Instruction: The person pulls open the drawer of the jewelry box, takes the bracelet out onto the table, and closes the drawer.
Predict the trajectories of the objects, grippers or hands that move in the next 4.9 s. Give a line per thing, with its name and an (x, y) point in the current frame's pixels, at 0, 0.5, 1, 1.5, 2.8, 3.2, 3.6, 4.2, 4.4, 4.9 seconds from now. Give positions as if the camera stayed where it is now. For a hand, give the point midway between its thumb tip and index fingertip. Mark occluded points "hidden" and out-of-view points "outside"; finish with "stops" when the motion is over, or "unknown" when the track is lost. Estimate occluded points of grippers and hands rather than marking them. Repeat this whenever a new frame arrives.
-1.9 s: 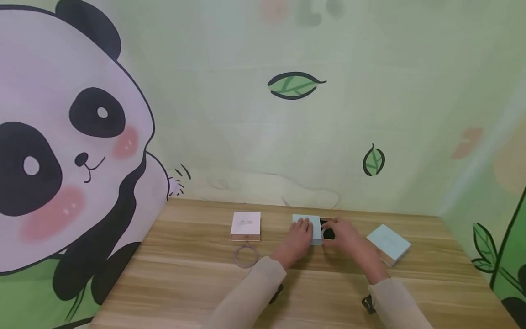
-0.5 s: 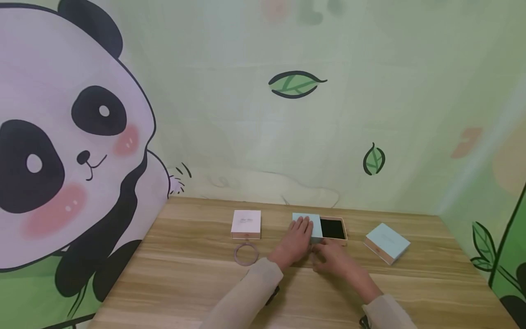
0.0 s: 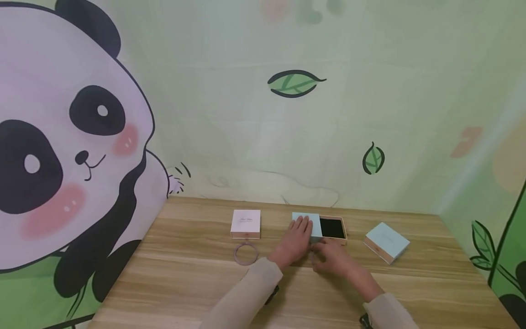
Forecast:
right hand: (306, 250) (333, 227) (337, 231) (322, 229) (318, 233) (333, 238) (338, 250) (333, 253) (331, 255) (316, 263)

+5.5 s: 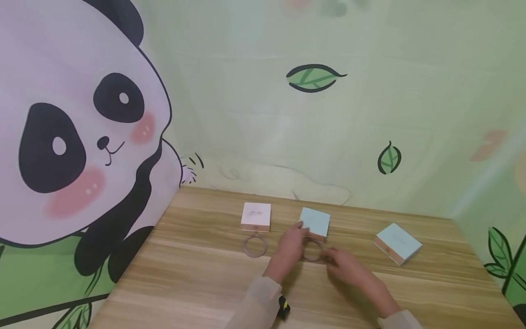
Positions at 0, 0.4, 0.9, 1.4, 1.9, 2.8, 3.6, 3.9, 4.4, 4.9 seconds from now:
light blue jewelry box: (399, 243) (399, 243) (399, 243) (399, 243) (399, 243) (399, 242) (392, 249) (388, 247) (371, 237) (370, 238)
left hand: (296, 230) (294, 229) (284, 241) (314, 274) (354, 278) (402, 259) (376, 253) (381, 253) (362, 242) (364, 240)
right hand: (315, 253) (313, 250) (331, 252) (346, 255) (389, 255) (404, 267) (402, 265) (404, 266) (401, 267) (398, 265)

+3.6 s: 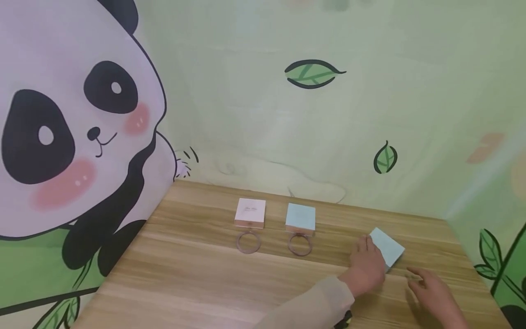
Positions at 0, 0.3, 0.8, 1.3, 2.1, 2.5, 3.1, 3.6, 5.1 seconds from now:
light blue jewelry box: (385, 249) (381, 246) (365, 236) (363, 237) (358, 237) (358, 236) (359, 236) (360, 237) (365, 237)
left hand: (369, 252) (373, 252) (356, 241) (357, 239) (351, 236) stops
right hand: (394, 264) (396, 266) (393, 266) (390, 264) (370, 240) (365, 231) (367, 235) (373, 235) (392, 231)

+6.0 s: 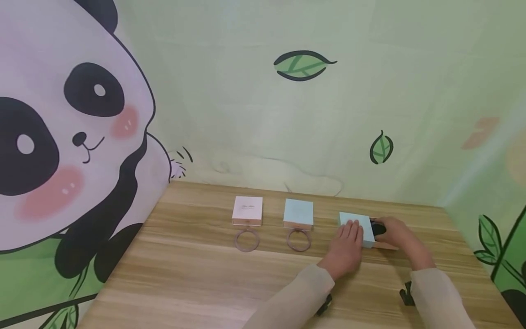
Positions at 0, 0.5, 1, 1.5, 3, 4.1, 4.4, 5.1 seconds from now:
pale lilac bangle bracelet: (381, 228) (380, 227) (384, 226) (388, 228) (370, 266) stops
right hand: (364, 224) (365, 224) (368, 223) (371, 223) (350, 257) (384, 230) (385, 230) unknown

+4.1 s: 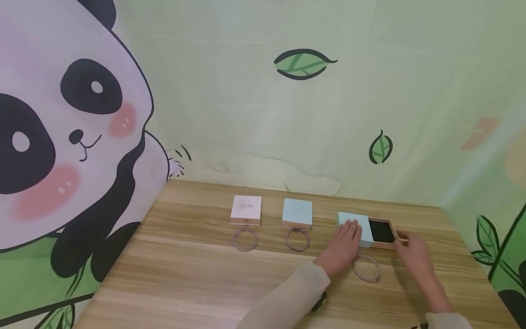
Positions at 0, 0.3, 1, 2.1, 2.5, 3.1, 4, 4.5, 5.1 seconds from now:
light blue jewelry box: (362, 229) (362, 229) (360, 229) (354, 228) (354, 228) (352, 226) stops
left hand: (346, 228) (346, 228) (345, 228) (345, 228) (345, 229) (352, 231) (340, 225) (335, 222) (350, 255)

